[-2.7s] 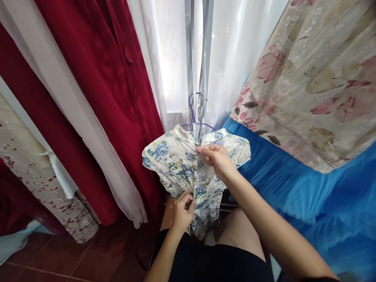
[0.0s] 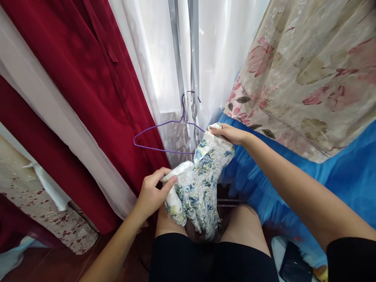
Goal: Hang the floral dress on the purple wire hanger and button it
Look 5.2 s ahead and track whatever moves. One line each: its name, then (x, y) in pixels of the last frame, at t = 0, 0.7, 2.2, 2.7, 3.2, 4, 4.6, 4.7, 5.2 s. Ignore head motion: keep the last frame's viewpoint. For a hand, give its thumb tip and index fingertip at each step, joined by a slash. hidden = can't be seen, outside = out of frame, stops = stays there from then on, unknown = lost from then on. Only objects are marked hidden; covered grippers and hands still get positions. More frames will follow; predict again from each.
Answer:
white and blue floral dress: (199, 182) (193, 169) (175, 207) (200, 187) (199, 189) (192, 179) (196, 169) stops
purple wire hanger: (179, 133) (179, 133) (179, 160) (196, 127) (200, 131) stops
left hand: (175, 178)/(175, 178) (150, 132)/(153, 126) unknown
right hand: (209, 133)/(211, 134) (212, 132)/(210, 135) (238, 157)/(236, 166) (249, 131)/(248, 142) (265, 190)/(262, 190) (211, 196)/(213, 206) (222, 201)/(222, 207) (221, 201)/(222, 208) (221, 195)/(221, 207)

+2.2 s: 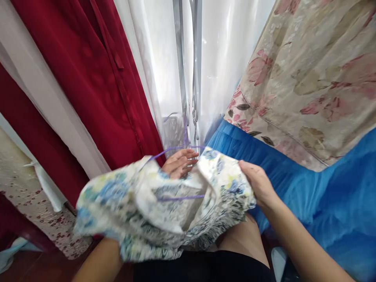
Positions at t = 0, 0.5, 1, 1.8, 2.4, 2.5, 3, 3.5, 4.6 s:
white and blue floral dress: (173, 211) (200, 192) (198, 194) (191, 184) (196, 174) stops
purple wire hanger: (179, 164) (196, 132) (200, 137) stops
right hand: (237, 163)/(235, 172) (249, 138)/(247, 148) (264, 197)/(261, 197) (210, 202)/(212, 212) (221, 208)/(221, 213) (220, 207)/(221, 215) (220, 201)/(220, 214) (218, 199)/(217, 210) (208, 177)/(206, 186)

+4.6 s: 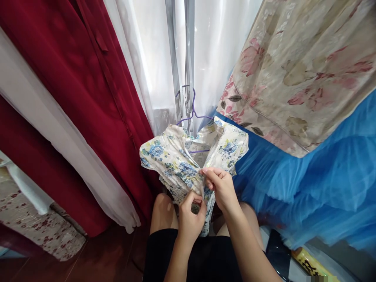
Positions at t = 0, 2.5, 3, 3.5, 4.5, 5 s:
white and blue floral dress: (189, 166) (199, 158) (193, 169) (203, 165) (202, 211) (234, 219)
left hand: (203, 201)/(203, 205) (139, 136)/(141, 138) (135, 154)/(136, 153) (168, 178)/(170, 177) (201, 189)/(207, 191) (211, 229)/(221, 220)
right hand: (203, 168)/(201, 176) (187, 171)/(190, 174) (183, 174)/(185, 179) (217, 174)/(214, 181) (196, 203)/(191, 203) unknown

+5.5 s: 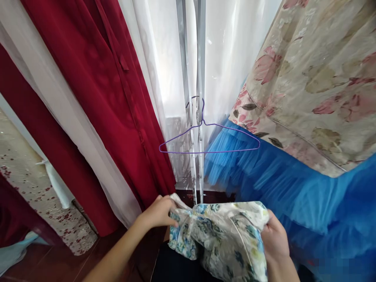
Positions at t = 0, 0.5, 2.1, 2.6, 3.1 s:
white and blue floral dress: (220, 237) (191, 190) (203, 185) (196, 185) (201, 179)
left hand: (179, 227)/(176, 219) (161, 167)/(162, 166) (165, 132)/(167, 134) (174, 133)/(178, 131) (159, 136)/(161, 140)
right hand: (255, 210)/(252, 218) (215, 165)/(215, 156) (233, 146)/(223, 161) unknown

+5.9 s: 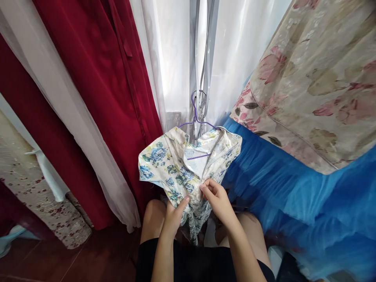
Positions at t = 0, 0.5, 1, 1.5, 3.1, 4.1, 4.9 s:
white and blue floral dress: (187, 176) (190, 177) (194, 174) (192, 170) (210, 200) (245, 194) (197, 172)
left hand: (186, 195)/(182, 187) (192, 200)/(195, 201) (210, 201)/(211, 210) (198, 200)/(198, 205) (180, 180)/(183, 182) (197, 205)/(185, 212) (150, 152)/(152, 148)
right hand: (200, 184)/(204, 193) (212, 200)/(218, 213) (212, 193)/(215, 206) (202, 136)/(206, 146) (225, 193)/(229, 205) (271, 143)/(264, 148) (215, 133)/(215, 134)

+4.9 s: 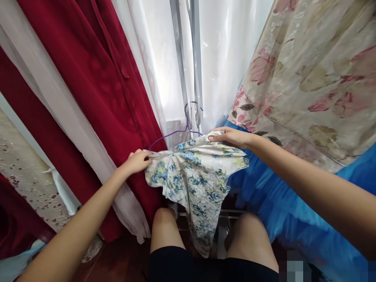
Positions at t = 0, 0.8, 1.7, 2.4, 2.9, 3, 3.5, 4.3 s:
white and blue floral dress: (197, 179) (201, 177) (139, 227) (188, 176) (201, 190) (204, 192) (197, 193) (198, 187)
purple wire hanger: (186, 133) (186, 133) (130, 174) (205, 126) (203, 138) stops
left hand: (152, 161)/(154, 157) (167, 139)/(168, 138) (172, 138)/(172, 143) (170, 194)/(172, 184) unknown
right hand: (209, 139)/(210, 140) (228, 147)/(231, 154) (203, 185)/(192, 148) (240, 157)/(236, 133) (254, 192)/(255, 175) (239, 204)/(236, 197) (221, 195)/(224, 207) (224, 204)/(227, 215)

